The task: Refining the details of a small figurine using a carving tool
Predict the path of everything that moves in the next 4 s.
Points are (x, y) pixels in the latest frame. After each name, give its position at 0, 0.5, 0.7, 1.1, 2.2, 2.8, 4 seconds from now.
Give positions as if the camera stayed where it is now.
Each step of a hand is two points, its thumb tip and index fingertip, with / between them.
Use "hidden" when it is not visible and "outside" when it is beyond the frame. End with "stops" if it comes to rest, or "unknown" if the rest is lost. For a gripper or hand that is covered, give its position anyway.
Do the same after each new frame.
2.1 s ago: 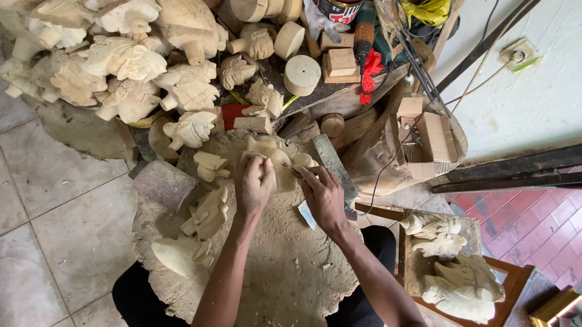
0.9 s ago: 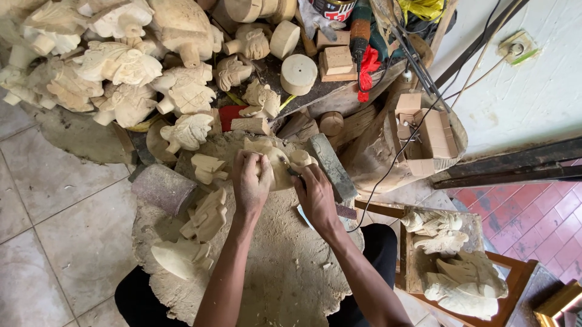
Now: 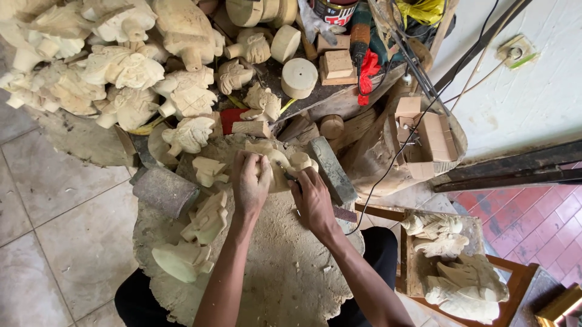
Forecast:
corded rotary carving tool: (310, 193) (311, 194) (311, 194) (312, 195) (314, 199) (318, 170) (319, 168)
right hand: (288, 182)/(289, 177) (288, 179)/(291, 173) (289, 180)/(290, 173) (288, 185)/(290, 180) (285, 187)/(283, 183) (289, 169)/(287, 168) (292, 176)/(287, 177)

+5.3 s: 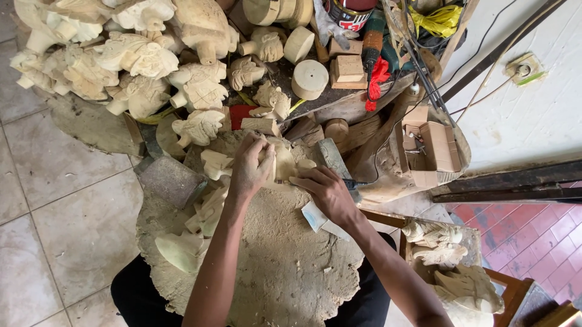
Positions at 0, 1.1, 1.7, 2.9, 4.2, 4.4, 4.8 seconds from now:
right hand: (300, 185)/(295, 183) (305, 183)/(300, 182) (303, 170)/(298, 172) (301, 173)/(298, 173) (299, 178)/(295, 178) (302, 177)/(298, 176) (305, 179)/(301, 179)

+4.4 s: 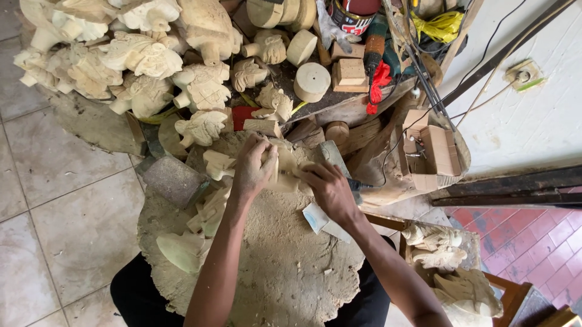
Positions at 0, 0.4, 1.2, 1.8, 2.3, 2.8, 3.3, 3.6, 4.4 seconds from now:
pale wooden figurine with round base: (285, 171) (284, 171) (285, 171) (281, 174) (281, 178) (280, 178) stops
corded rotary carving tool: (329, 180) (329, 182) (330, 179) (333, 184) (343, 176) (329, 185) (318, 187) stops
left hand: (274, 148)/(272, 154) (274, 147)/(272, 153) (274, 147)/(272, 153) (272, 152)/(269, 156) (281, 181)/(268, 168) (269, 177)/(266, 149) (258, 164)/(264, 156) (255, 164)/(263, 159) (277, 188)/(267, 157)
right hand: (303, 179)/(300, 179) (307, 182)/(303, 182) (305, 179)/(300, 178) (309, 182)/(301, 183) (322, 172)/(317, 162) (310, 176)/(310, 164) (291, 179)/(287, 174) (291, 182)/(288, 181) (295, 183)/(290, 182)

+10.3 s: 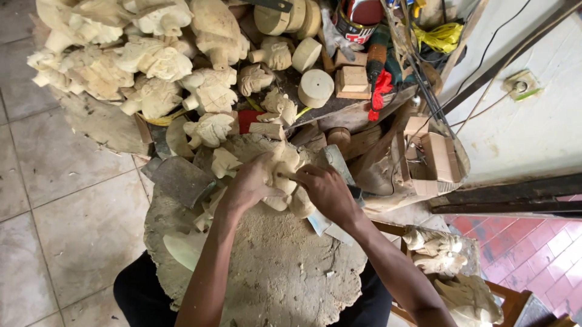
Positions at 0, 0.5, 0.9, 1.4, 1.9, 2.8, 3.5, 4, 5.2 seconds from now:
corded rotary carving tool: (324, 185) (327, 190) (328, 185) (325, 191) (354, 184) (331, 189) (331, 193) (330, 189) (333, 178)
left hand: (290, 200)/(276, 155) (285, 205)/(274, 156) (283, 204)/(273, 154) (283, 206)/(275, 156) (276, 215)/(268, 157) (293, 199)/(280, 148) (290, 193)/(290, 158) stops
right hand: (296, 183)/(293, 184) (302, 185)/(298, 183) (301, 178)/(297, 177) (295, 187)/(292, 184) (332, 174)/(330, 166) (309, 186)/(304, 183) (302, 192)/(300, 189) (302, 189)/(299, 187) (309, 179)/(306, 174)

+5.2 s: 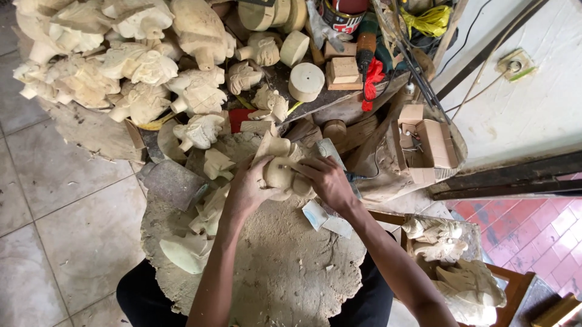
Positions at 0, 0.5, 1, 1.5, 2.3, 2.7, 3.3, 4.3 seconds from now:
pale wooden figurine with round base: (280, 173) (281, 169) (281, 172) (285, 170) (285, 187) (285, 185) (287, 182) (290, 180)
corded rotary carving tool: (324, 173) (324, 182) (329, 179) (336, 179) (332, 174) (328, 176) (330, 174) (334, 177)
left hand: (286, 191)/(276, 154) (292, 194)/(277, 153) (290, 200)/(282, 150) (276, 181)/(269, 159) (277, 156)/(276, 155) (276, 150)/(276, 149) stops
right hand: (300, 175)/(297, 171) (298, 185)/(294, 184) (309, 177)/(304, 170) (314, 172)/(308, 162) (310, 175)/(304, 172) stops

